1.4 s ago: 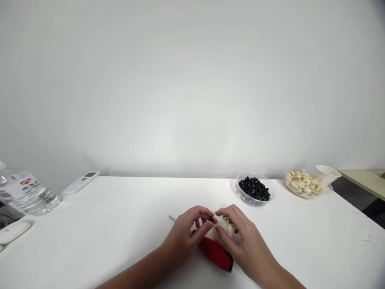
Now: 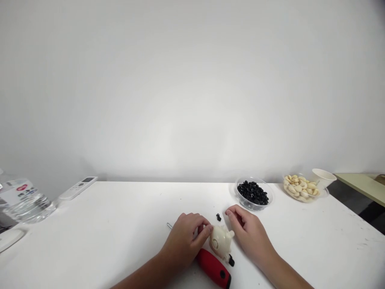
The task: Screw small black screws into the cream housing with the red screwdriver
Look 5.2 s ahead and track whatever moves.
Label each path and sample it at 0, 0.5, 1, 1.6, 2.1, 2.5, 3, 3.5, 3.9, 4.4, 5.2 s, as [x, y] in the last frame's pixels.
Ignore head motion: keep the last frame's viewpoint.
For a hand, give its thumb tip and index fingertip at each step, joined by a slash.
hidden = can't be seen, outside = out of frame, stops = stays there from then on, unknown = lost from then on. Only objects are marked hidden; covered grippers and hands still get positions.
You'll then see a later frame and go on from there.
red screwdriver: [205, 260] [205, 260] [205, 260] [205, 260] [205, 260] [205, 260] [205, 260] [201, 241] [230, 208] [228, 206] [227, 206]
cream plastic housing: [221, 242] [210, 236] [207, 234] [210, 234] [209, 236] [208, 234] [206, 233] [189, 207] stops
small black screw: [218, 217] [220, 218] [218, 222] [219, 226] [215, 228] [213, 227] [209, 222] [186, 194] [181, 193] stops
left hand: [212, 226]/[210, 234] [204, 217]/[210, 221] [208, 224]/[216, 221] [213, 229]/[218, 227] [211, 228]/[218, 224] [212, 229]/[215, 226] [208, 219]/[211, 220] [186, 191]/[190, 195] stops
right hand: [229, 212]/[226, 222] [224, 216]/[220, 218] [220, 227]/[215, 229] [219, 224]/[217, 231] [218, 229]/[218, 229] [218, 228]/[220, 234] [216, 239]/[227, 244] [219, 252]/[209, 236] [247, 206]/[244, 200] [243, 211]/[242, 200] [242, 213]/[241, 201]

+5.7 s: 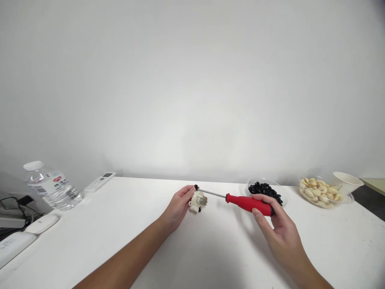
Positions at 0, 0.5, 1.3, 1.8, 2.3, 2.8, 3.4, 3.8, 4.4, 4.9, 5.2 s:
red screwdriver: [242, 201] [239, 204] [241, 203] [239, 203] [240, 202] [240, 205] [240, 202] [240, 201] [239, 204] [233, 207] [234, 218]
left hand: [196, 188]/[199, 191] [196, 188]/[199, 189] [197, 189]/[200, 191] [195, 189]/[199, 191] [197, 189]/[199, 192] [198, 189]/[200, 193] [197, 189]/[200, 194] [198, 190]/[200, 195] [200, 192]/[204, 194] [200, 198]/[202, 191] [199, 202]/[203, 198]
right hand: [256, 210]/[254, 199] [252, 209]/[250, 203] [254, 205]/[253, 202] [258, 205]/[255, 212] [259, 205]/[262, 219] [258, 205]/[263, 223] [255, 204]/[254, 208] [253, 203]/[252, 205] [253, 201]/[251, 212] [243, 213]/[245, 203] [238, 229]/[238, 216]

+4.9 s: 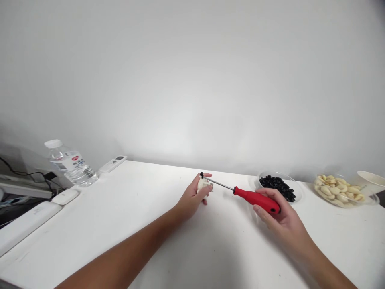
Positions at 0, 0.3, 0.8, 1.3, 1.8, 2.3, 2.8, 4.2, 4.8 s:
red screwdriver: [247, 196] [247, 207] [249, 207] [247, 211] [247, 208] [251, 219] [248, 208] [251, 206] [252, 213]
cream plastic housing: [204, 186] [204, 189] [206, 188] [206, 189] [205, 188] [206, 191] [207, 190] [213, 197] [228, 207]
small black screw: [202, 174] [204, 177] [206, 178] [206, 178] [206, 178] [207, 180] [207, 180] [210, 184] [221, 191]
left hand: [211, 185]/[211, 179] [209, 189]/[213, 186] [210, 190]/[213, 184] [212, 191]/[216, 186] [210, 190]/[214, 186] [212, 193]/[216, 186] [211, 191]/[214, 185] [211, 190]/[217, 188] [226, 195]/[233, 191]
right hand: [257, 202]/[257, 193] [249, 217]/[249, 205] [252, 206]/[255, 216] [246, 218]/[252, 220] [245, 213]/[249, 216] [252, 213]/[258, 237] [249, 213]/[244, 206] [249, 207]/[252, 205] [234, 216]/[234, 211]

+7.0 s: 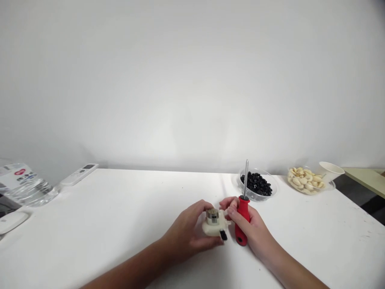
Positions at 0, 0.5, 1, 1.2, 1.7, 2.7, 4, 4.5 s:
red screwdriver: [243, 209] [236, 214] [235, 214] [236, 215] [237, 218] [229, 215] stops
cream plastic housing: [215, 223] [205, 218] [206, 216] [206, 216] [205, 214] [179, 188] [187, 201] [185, 201]
left hand: [222, 244]/[214, 218] [213, 227]/[201, 214] [216, 227]/[203, 216] [217, 226]/[204, 216] [216, 223]/[208, 214] [178, 179]/[193, 187] [186, 183]/[191, 194] [184, 182]/[194, 195]
right hand: [228, 207]/[232, 214] [220, 217]/[221, 221] [222, 216]/[222, 226] [223, 215]/[226, 225] [229, 213]/[226, 222] [231, 214]/[222, 217] [230, 205]/[233, 223] [231, 204]/[235, 222]

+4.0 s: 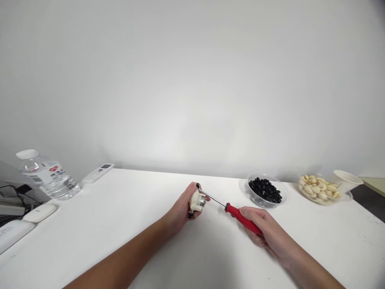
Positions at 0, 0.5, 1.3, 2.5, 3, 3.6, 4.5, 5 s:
red screwdriver: [237, 214] [238, 215] [239, 208] [244, 211] [244, 211] [244, 211] [242, 215] [242, 214]
left hand: [197, 184]/[201, 195] [194, 183]/[203, 196] [201, 188]/[203, 194] [204, 185]/[205, 190] [204, 186]/[206, 191] [206, 186]/[206, 191] [202, 204]/[208, 198] [201, 206]/[207, 199]
right hand: [240, 208]/[242, 226] [241, 207]/[244, 225] [242, 202]/[243, 216] [248, 206]/[252, 223] [249, 206]/[255, 223] [249, 206]/[258, 224] [246, 208]/[252, 231] [245, 218]/[244, 226]

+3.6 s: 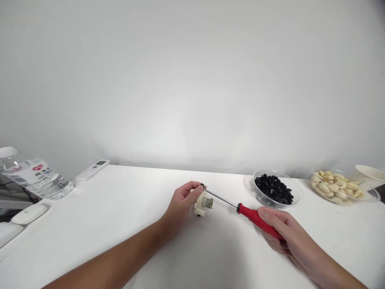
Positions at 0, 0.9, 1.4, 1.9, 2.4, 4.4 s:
red screwdriver: [250, 215] [248, 220] [247, 219] [248, 215] [247, 222] [265, 227]
left hand: [205, 187]/[206, 191] [200, 207]/[207, 199] [199, 209]/[206, 202] [198, 209]/[206, 198] [200, 211]/[206, 198] [200, 219]/[206, 198]
right hand: [257, 210]/[267, 230] [253, 213]/[259, 239] [251, 224]/[250, 232] [249, 225]/[251, 218] [251, 219]/[261, 238] [266, 233]/[270, 220]

